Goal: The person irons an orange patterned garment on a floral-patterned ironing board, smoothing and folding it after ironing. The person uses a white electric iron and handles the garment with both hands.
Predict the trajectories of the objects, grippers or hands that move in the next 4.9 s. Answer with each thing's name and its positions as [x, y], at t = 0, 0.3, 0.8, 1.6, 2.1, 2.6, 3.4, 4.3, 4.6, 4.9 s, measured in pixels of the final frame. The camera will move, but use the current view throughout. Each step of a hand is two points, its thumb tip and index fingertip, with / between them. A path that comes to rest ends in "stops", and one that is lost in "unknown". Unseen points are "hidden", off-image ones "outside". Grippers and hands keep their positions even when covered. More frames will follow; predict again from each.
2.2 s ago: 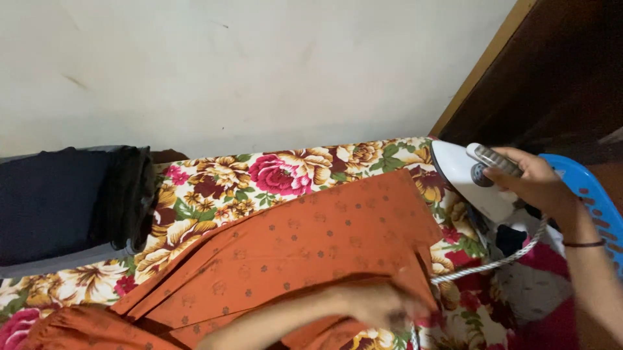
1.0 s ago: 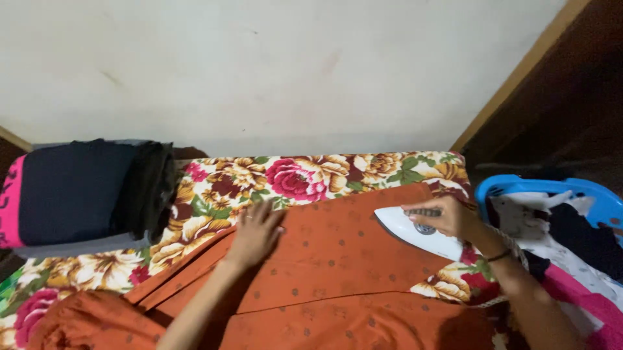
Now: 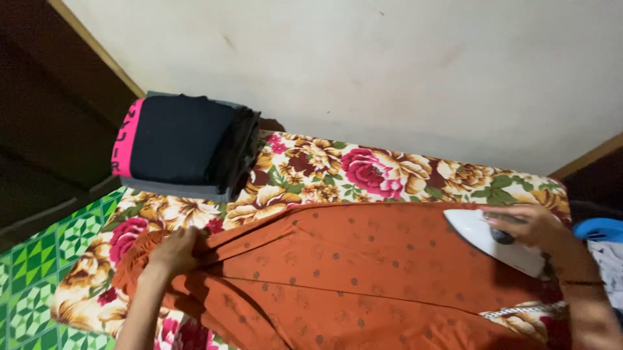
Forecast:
white electric iron: [496, 238] [501, 236] [485, 238] [321, 221] [499, 247] [481, 248] [225, 260] [476, 248] [329, 269] [344, 280]
orange patterned pants: [331, 272] [335, 280] [326, 267] [321, 272] [325, 269] [317, 266] [318, 258] [306, 270] [303, 264] [298, 267]
left hand: [207, 261]/[196, 240] [149, 252]/[140, 234] [155, 200]/[149, 202] [170, 255]/[154, 256] [160, 246]/[154, 259] [130, 242]/[130, 246] [118, 254]/[116, 232] [118, 264]/[119, 233] [122, 252]/[122, 225] [132, 246]/[127, 238]
right hand: [491, 227]/[484, 211] [494, 215]/[486, 205] [480, 228]/[471, 215] [301, 225]/[298, 212] [495, 230]/[489, 219] [478, 240]/[469, 227] [198, 261]/[189, 256] [476, 242]/[479, 244] [317, 278]/[303, 271] [328, 296]/[313, 284]

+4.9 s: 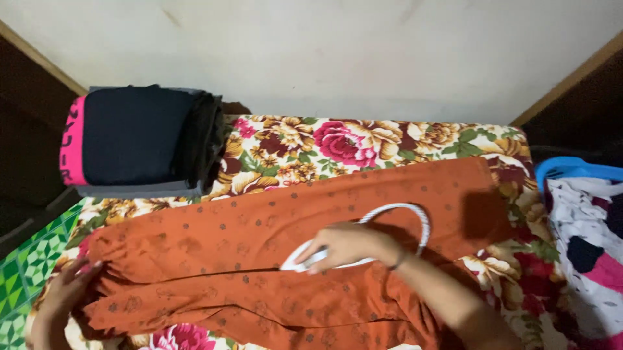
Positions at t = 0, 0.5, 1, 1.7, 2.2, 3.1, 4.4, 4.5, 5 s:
white electric iron: [326, 255] [524, 210] [531, 117] [519, 121] [538, 158] stops
orange patterned pants: [282, 253] [317, 250] [325, 237] [287, 221] [290, 203] [301, 213] [279, 202] [286, 202] [267, 112]
left hand: [100, 262]/[93, 254] [272, 196]/[267, 174] [299, 171]/[285, 180] [257, 113]/[253, 101] [258, 62]/[240, 72] [384, 80]/[386, 42] [127, 284]/[130, 279] [126, 286]/[127, 279] outside/[5, 115]
right hand: [312, 273]/[297, 264] [521, 201]/[504, 187] [544, 124]/[562, 114] [525, 146]/[536, 133] [547, 181]/[547, 175] [472, 220]/[471, 200] [440, 226]/[440, 201] [455, 209]/[446, 194] [555, 85]/[538, 70]

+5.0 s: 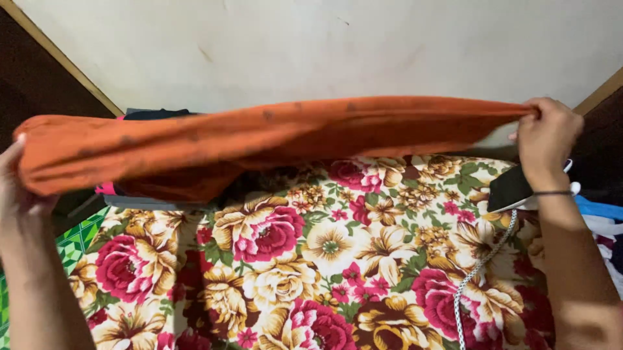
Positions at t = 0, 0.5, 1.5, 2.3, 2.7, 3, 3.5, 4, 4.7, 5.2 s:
white electric iron: [514, 187] [514, 187] [514, 187] [514, 187] [519, 196] [418, 233] [413, 227] [483, 220] [362, 228] [319, 212]
orange patterned pants: [273, 136] [280, 232] [302, 236] [301, 229] [301, 230] [296, 228] [298, 229] [297, 230] [286, 244] [285, 245]
left hand: [26, 139]/[47, 131] [114, 270]/[124, 260] [280, 194]/[278, 183] [383, 228]/[387, 208] [387, 213]/[391, 197] [350, 184]/[357, 178] [370, 193]/[375, 191] [388, 210]/[389, 198] [262, 208]/[256, 190] [247, 206]/[247, 189]
right hand: [536, 120]/[520, 107] [482, 238]/[466, 220] [452, 189]/[449, 185] [555, 205]/[555, 195] [536, 185]/[538, 194] [425, 224]/[424, 193] [414, 216]/[405, 196] [487, 207]/[485, 188] [353, 222]/[344, 212] [307, 204]/[298, 195]

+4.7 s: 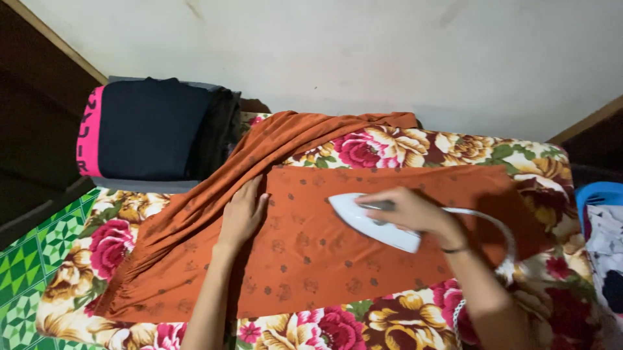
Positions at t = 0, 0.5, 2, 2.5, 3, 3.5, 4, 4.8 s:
white electric iron: [376, 221] [330, 202] [396, 215] [440, 239] [210, 285] [369, 254] [285, 286] [354, 216]
orange patterned pants: [292, 233] [292, 236] [295, 229] [297, 230] [296, 222] [296, 222] [288, 220] [291, 224]
left hand: [267, 195]/[262, 175] [251, 193]/[252, 174] [156, 259]/[151, 247] [135, 275]/[129, 282] [120, 272]/[126, 271] [124, 258]/[127, 268] [122, 254]/[128, 254] [166, 250]/[140, 242]
right hand: [367, 216]/[357, 203] [316, 195]/[307, 184] [389, 198]/[385, 188] [439, 234]/[428, 228] [171, 292]/[164, 278] [361, 258]/[346, 245] [262, 292]/[258, 274] [337, 210]/[332, 192]

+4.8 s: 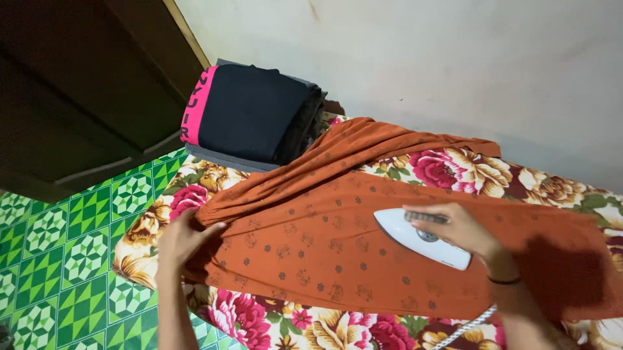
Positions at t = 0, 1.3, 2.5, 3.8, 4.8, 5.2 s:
white electric iron: [423, 235] [574, 248] [434, 296] outside outside outside
orange patterned pants: [346, 228] [344, 233] [349, 228] [365, 224] [434, 243] [439, 244]
left hand: [228, 227]/[203, 215] [207, 219]/[201, 204] [190, 242]/[181, 236] [252, 176]/[257, 165] [401, 232]/[367, 199] [413, 248]/[366, 215]
right hand: [410, 226]/[404, 207] [556, 228]/[543, 216] [416, 308]/[397, 286] [619, 241]/[618, 229] outside [407, 283]/[420, 247]

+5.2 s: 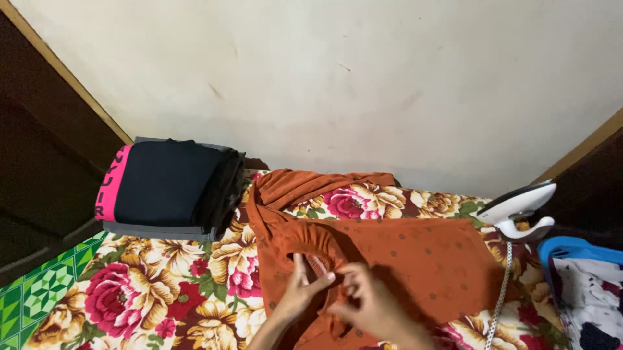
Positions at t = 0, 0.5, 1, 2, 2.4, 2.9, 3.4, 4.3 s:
orange patterned pants: [355, 267] [339, 253] [333, 247] [359, 271] [361, 272] [355, 264] [360, 275] [398, 250]
left hand: [332, 275]/[296, 254] [242, 210]/[247, 235] [249, 195]/[263, 220] [316, 274]/[335, 277] [301, 275]/[328, 258] [319, 253]/[330, 248] [367, 252]/[368, 242] [357, 245]/[353, 232]
right hand: [330, 310]/[339, 273] [321, 257]/[307, 245] [361, 219]/[358, 205] [364, 271]/[367, 265] [376, 248]/[374, 235] [383, 238]/[368, 215] [371, 273]/[392, 195] [447, 189]/[462, 177]

